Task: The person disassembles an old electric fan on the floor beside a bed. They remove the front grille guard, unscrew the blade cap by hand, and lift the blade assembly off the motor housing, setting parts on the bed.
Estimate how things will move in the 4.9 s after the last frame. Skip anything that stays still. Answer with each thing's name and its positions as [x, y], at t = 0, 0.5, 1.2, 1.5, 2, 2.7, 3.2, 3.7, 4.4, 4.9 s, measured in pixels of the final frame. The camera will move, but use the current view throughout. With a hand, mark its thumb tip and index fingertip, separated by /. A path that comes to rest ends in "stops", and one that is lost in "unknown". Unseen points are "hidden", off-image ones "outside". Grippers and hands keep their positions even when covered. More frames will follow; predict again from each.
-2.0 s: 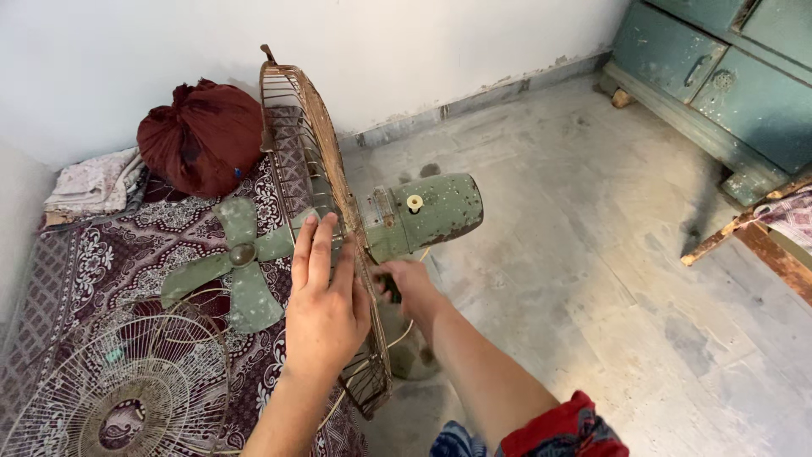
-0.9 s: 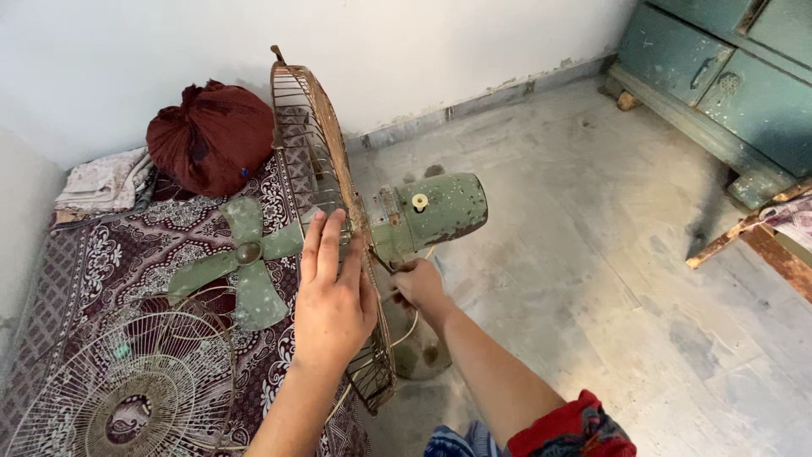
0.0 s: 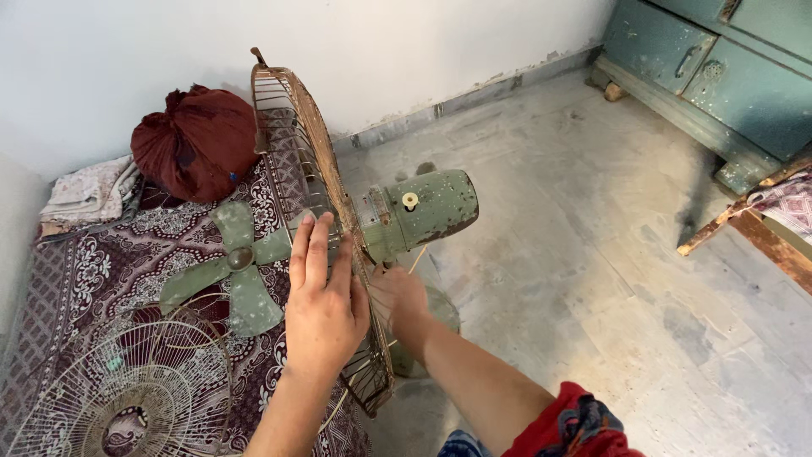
green-handled screwdriver: [382, 268] [383, 281] [378, 266] [386, 274] [383, 266] [381, 269] [389, 281] [383, 269] [385, 279] [437, 223]
left hand: [350, 281]/[345, 236] [350, 283]/[347, 240] [350, 283]/[345, 237] [348, 282]/[344, 237] [350, 282]/[345, 239] [350, 282]/[346, 238] [350, 285]/[347, 240] [353, 283]/[350, 239] [353, 285]/[350, 238] [403, 274]/[382, 228]
right hand: [376, 291]/[380, 280] [382, 271]/[373, 263] [373, 294]/[379, 294] [386, 271]/[387, 274] [391, 282]/[392, 274] [385, 302]/[387, 297] [387, 273]/[388, 271] [377, 295]/[386, 279] [385, 272]/[382, 275] [431, 233]/[441, 223]

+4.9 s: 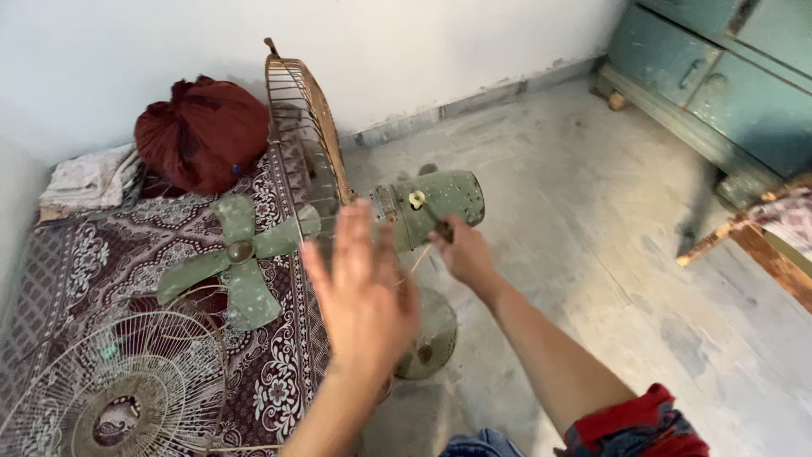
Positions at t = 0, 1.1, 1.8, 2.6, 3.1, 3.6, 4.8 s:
green pedestal fan with rusty rear grille: [387, 218] [396, 198] [394, 190] [406, 182] stops
green-handled screwdriver: [438, 223] [450, 177] [432, 236] [462, 183] [456, 175] [451, 174] [449, 174]
left hand: [402, 272]/[384, 226] [450, 214]/[400, 179] [425, 234]/[367, 200] [425, 209]/[396, 173] [424, 211]/[401, 174] [423, 212]/[401, 175] [427, 225]/[403, 177]
right hand: [432, 234]/[442, 224] [450, 183]/[459, 186] [433, 248]/[444, 249] [476, 194]/[462, 181] [470, 183]/[456, 176] [467, 182]/[453, 175] [450, 180]/[450, 175]

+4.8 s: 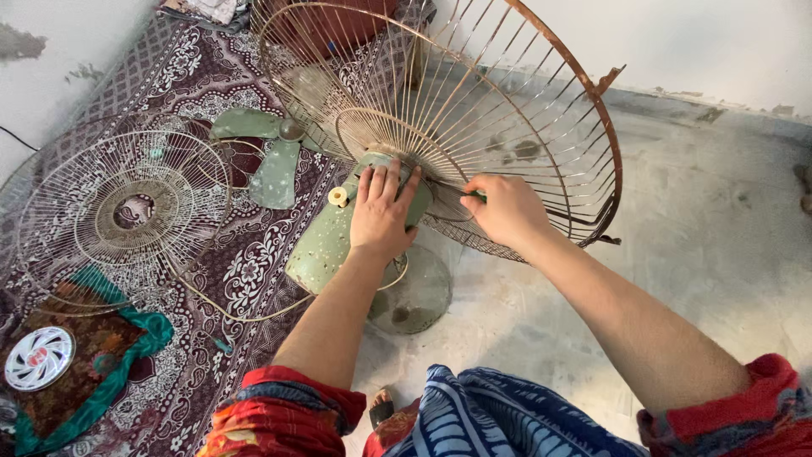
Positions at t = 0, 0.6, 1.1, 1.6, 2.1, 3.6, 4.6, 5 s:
left hand: [414, 230]/[416, 165] [416, 230]/[419, 165] [415, 232]/[421, 168] [415, 233]/[423, 169] [415, 233]/[424, 169] [413, 232]/[425, 172] [427, 203]/[418, 176] [430, 200]/[426, 182]
right hand: [462, 202]/[469, 194] [466, 200]/[481, 195] [486, 212]/[475, 196] [476, 210]/[470, 195] [474, 207]/[470, 193] [480, 214]/[480, 194] [471, 210]/[482, 205] [487, 216]/[486, 199]

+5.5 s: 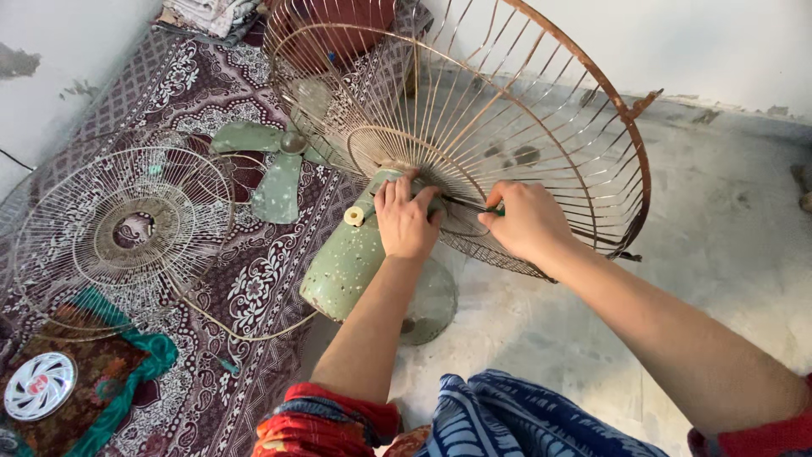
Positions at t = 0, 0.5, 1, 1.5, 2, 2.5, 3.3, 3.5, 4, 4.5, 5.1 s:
left hand: [438, 215]/[437, 191] [439, 215]/[437, 192] [438, 217]/[436, 186] [439, 224]/[407, 167] stops
right hand: [480, 219]/[493, 205] [504, 224]/[501, 209] [482, 218]/[498, 205] [500, 218]/[497, 201] [503, 221]/[499, 209] [483, 219]/[487, 189] [496, 223]/[498, 209] [494, 221]/[498, 211] [494, 222]/[496, 214] [476, 210]/[494, 205] [491, 223]/[490, 206]

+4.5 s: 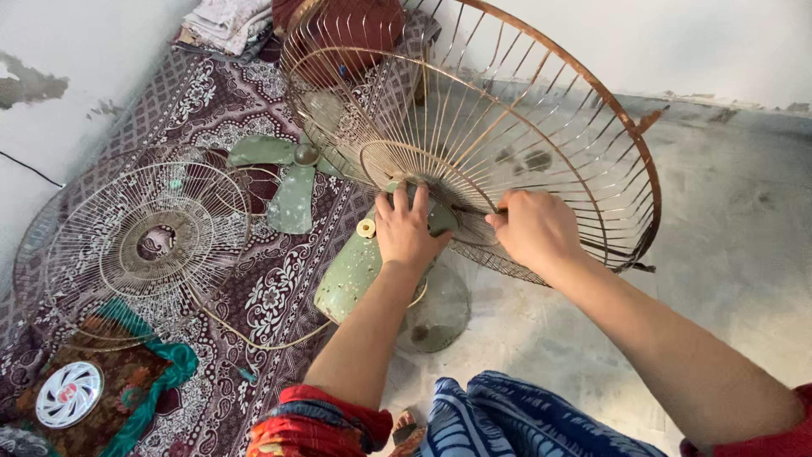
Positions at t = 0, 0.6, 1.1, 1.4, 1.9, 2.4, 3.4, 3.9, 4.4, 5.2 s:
right hand: [487, 219]/[504, 213] [502, 231]/[500, 214] [506, 234]/[511, 222] [502, 239]/[497, 222] [496, 237]/[496, 223] [505, 237]/[495, 219] [510, 237]/[501, 213] [485, 225]/[494, 220] [510, 235]/[497, 214] [502, 234]/[499, 223]

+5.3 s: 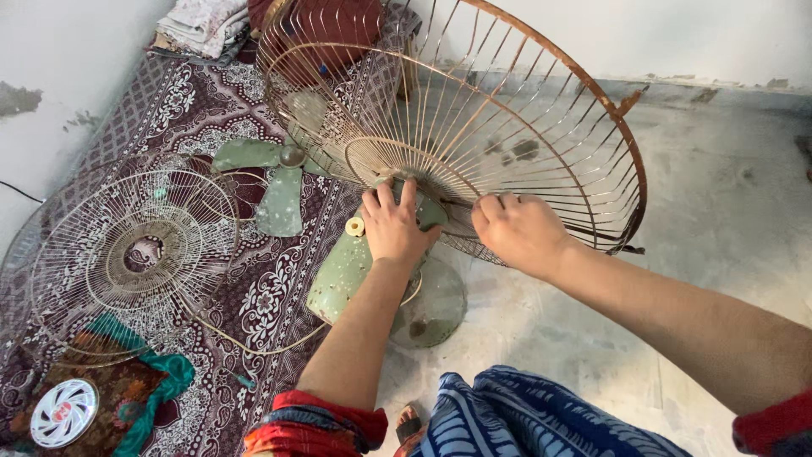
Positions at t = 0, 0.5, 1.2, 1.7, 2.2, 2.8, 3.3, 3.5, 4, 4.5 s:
green-handled screwdriver: [475, 207] [482, 213] [482, 207] [482, 208] [485, 222] [484, 208] stops
right hand: [494, 225]/[490, 214] [493, 231]/[490, 211] [507, 235]/[486, 212] [509, 234]/[486, 208] [480, 228]/[485, 222] [511, 230]/[492, 211] [511, 228]/[496, 215] [511, 229]/[496, 214] [485, 211]/[489, 210] [502, 229]/[496, 214]

